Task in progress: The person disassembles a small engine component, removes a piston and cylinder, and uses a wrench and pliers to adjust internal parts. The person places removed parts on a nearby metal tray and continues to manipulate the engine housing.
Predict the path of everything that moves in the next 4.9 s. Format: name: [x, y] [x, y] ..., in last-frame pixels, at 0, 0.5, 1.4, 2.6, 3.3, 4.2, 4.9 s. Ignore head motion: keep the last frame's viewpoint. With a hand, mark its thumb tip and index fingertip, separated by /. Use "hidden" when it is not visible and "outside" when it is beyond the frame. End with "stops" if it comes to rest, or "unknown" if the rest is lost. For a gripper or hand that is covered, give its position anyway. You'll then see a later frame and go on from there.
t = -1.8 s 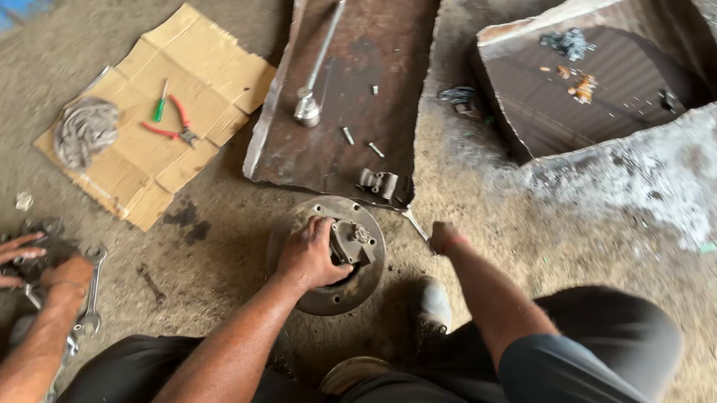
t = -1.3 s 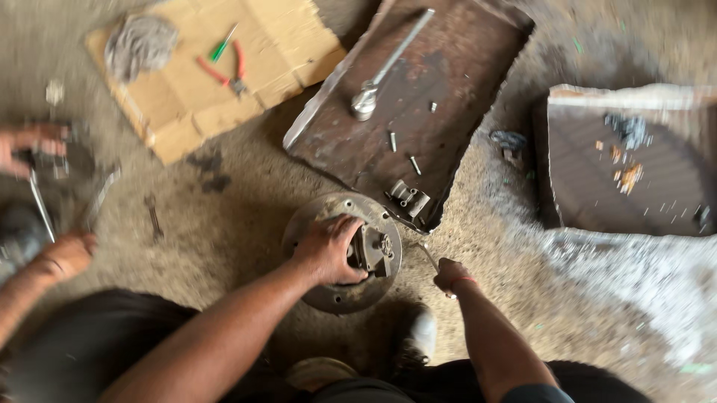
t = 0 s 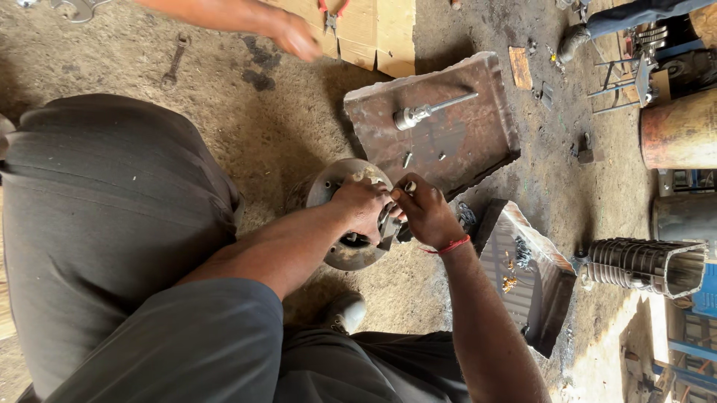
left hand: [373, 248]/[383, 199] [379, 245]/[385, 209] [379, 242]/[396, 197] [382, 240]/[387, 191] [384, 237]/[383, 203] [378, 242]/[367, 194] [375, 239]/[365, 186]
right hand: [395, 190]/[396, 194] [391, 189]/[389, 193] [387, 204]/[382, 201] [437, 155]/[420, 173] [405, 168]/[391, 179] [369, 168]/[357, 168] [365, 167]/[356, 167]

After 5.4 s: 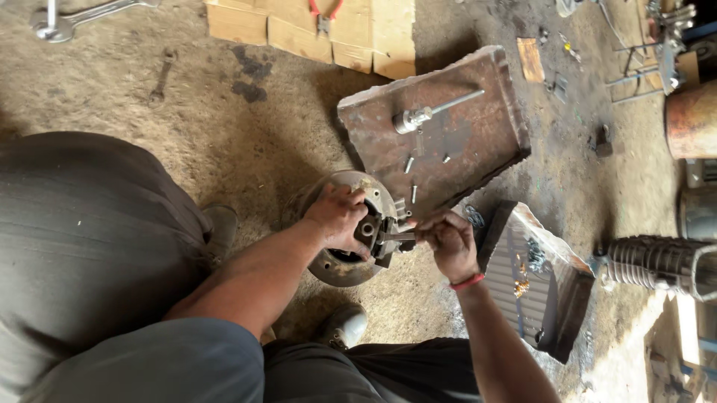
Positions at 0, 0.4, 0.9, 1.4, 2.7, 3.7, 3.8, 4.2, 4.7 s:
small steel wrench: [400, 236] [410, 247] hidden hidden [474, 338] stops
grey metal engine component with white piston: [364, 229] [363, 238] [357, 240] [350, 239] [341, 236] [342, 232] [346, 226] [342, 236] [489, 231]
round metal cylinder cover with bolt ears: [387, 240] [387, 240] [376, 244] [355, 238] [399, 240] [414, 224] [414, 217] [410, 245] [475, 228]
left hand: [365, 263]/[361, 212] [360, 268]/[357, 213] [354, 274]/[355, 216] [339, 275]/[347, 220] [332, 261]/[341, 213] [335, 257]/[355, 201] [339, 255]/[357, 199] [334, 256]/[347, 200] [490, 283]/[514, 179]
right hand: [424, 220]/[417, 231] [432, 229]/[429, 225] [379, 278]/[406, 235] [345, 270]/[384, 242] [430, 261]/[425, 247] [445, 224]/[449, 227] [438, 221]/[441, 217] [429, 259]/[427, 252] [500, 266]/[496, 248]

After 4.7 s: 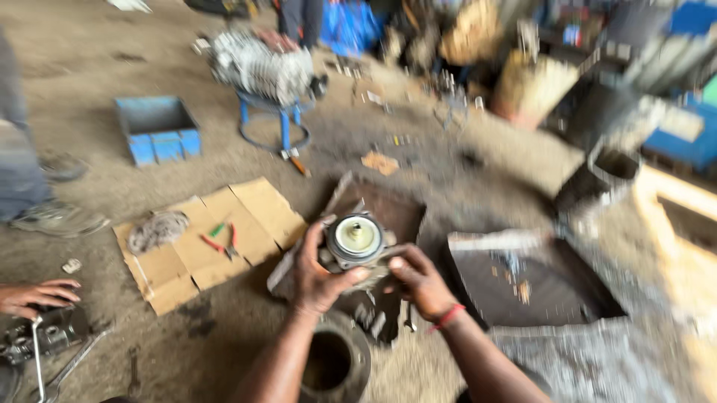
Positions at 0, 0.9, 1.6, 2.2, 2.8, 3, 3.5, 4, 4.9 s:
grey metal engine component with white piston: [358, 251] [358, 231] [376, 257] [356, 248] [356, 244] [360, 243] [367, 247] [368, 246] [366, 273]
left hand: [361, 270]/[332, 218] [373, 251]/[338, 211] [386, 279]/[358, 225] [346, 253]/[319, 216] [366, 264]/[330, 221] [371, 266]/[340, 226] [380, 268]/[356, 229] [383, 260]/[359, 230] [356, 267]/[347, 254]
right hand: [394, 264]/[391, 259] [376, 238]/[378, 226] [388, 261]/[385, 253] [412, 251]/[419, 248] [400, 256]/[397, 247] [390, 265]/[394, 250] [387, 265]/[393, 238] [381, 280]/[382, 242] [380, 294]/[385, 236]

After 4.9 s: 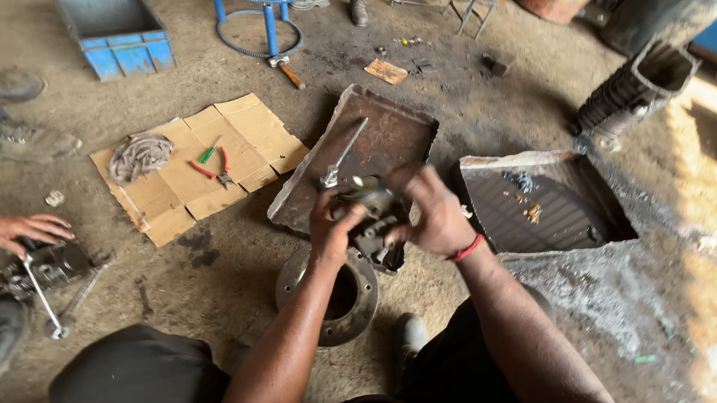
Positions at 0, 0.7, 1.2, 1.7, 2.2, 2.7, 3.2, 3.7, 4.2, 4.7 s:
grey metal engine component with white piston: [371, 215] [356, 213] [358, 226] [344, 275] [333, 279] [335, 276] [348, 283] [350, 287] [350, 286] [352, 278]
left hand: [359, 208]/[348, 191] [308, 203]/[332, 190] [312, 229]/[302, 205] [321, 272]/[310, 268] [335, 293]/[311, 299] [331, 290]/[300, 278] [356, 292]/[349, 260] [356, 281]/[354, 264] [356, 280]/[355, 263] [355, 272]/[357, 259]
right hand: [387, 239]/[393, 174] [389, 227]/[398, 190] [401, 238]/[401, 239] [366, 245]/[367, 253] [346, 255]/[350, 263] [352, 250]/[351, 253] [378, 267]/[386, 253] [383, 287]/[376, 283] [384, 289]/[380, 281] [384, 286]/[379, 271]

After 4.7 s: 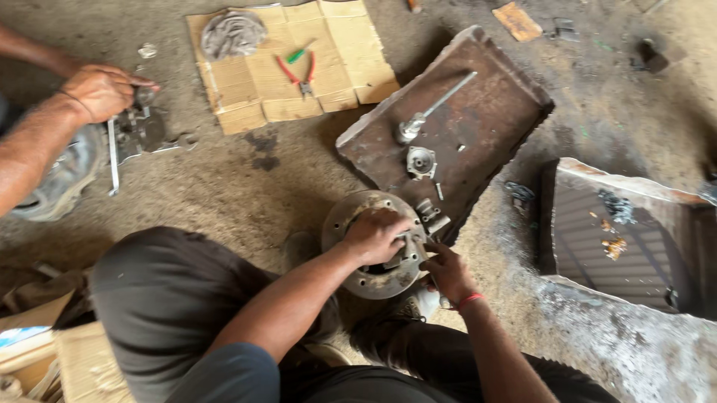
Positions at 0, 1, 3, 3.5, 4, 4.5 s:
small steel wrench: [428, 244] [412, 245] hidden [402, 253] [402, 247] [430, 249]
grey metal engine component with white piston: [398, 246] [384, 249] hidden [380, 249] [380, 250] [388, 247]
left hand: [403, 241]/[411, 229] [390, 243]/[400, 225] [283, 166]/[280, 151] [392, 243]/[392, 224] [382, 240]/[386, 218] [386, 240]/[386, 220]
right hand: [424, 264]/[424, 246] [423, 257]/[409, 241] unknown

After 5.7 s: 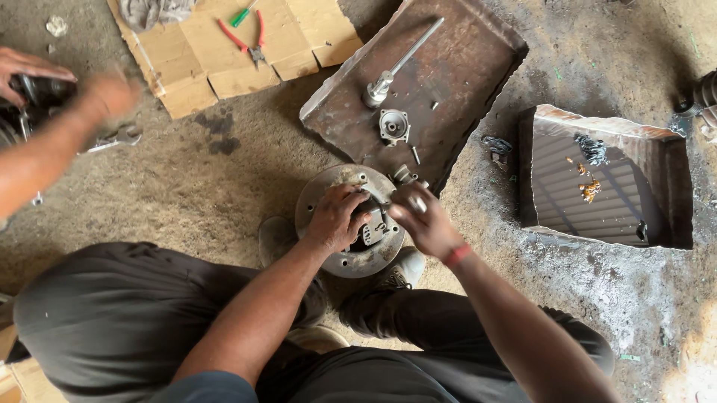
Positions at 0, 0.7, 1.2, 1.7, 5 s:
small steel wrench: [403, 204] [398, 219] [403, 206] [406, 199] [429, 207]
grey metal engine component with white piston: [369, 221] [378, 214] [384, 206] [387, 212] [382, 213]
left hand: [369, 215]/[365, 194] [374, 211]/[369, 193] [380, 207]/[374, 184] [383, 210]/[376, 187] [83, 159]/[77, 170]
right hand: [393, 209]/[393, 204] [403, 237]/[412, 233] [409, 223]/[410, 214] [413, 208]/[400, 193] [440, 215]/[437, 208]

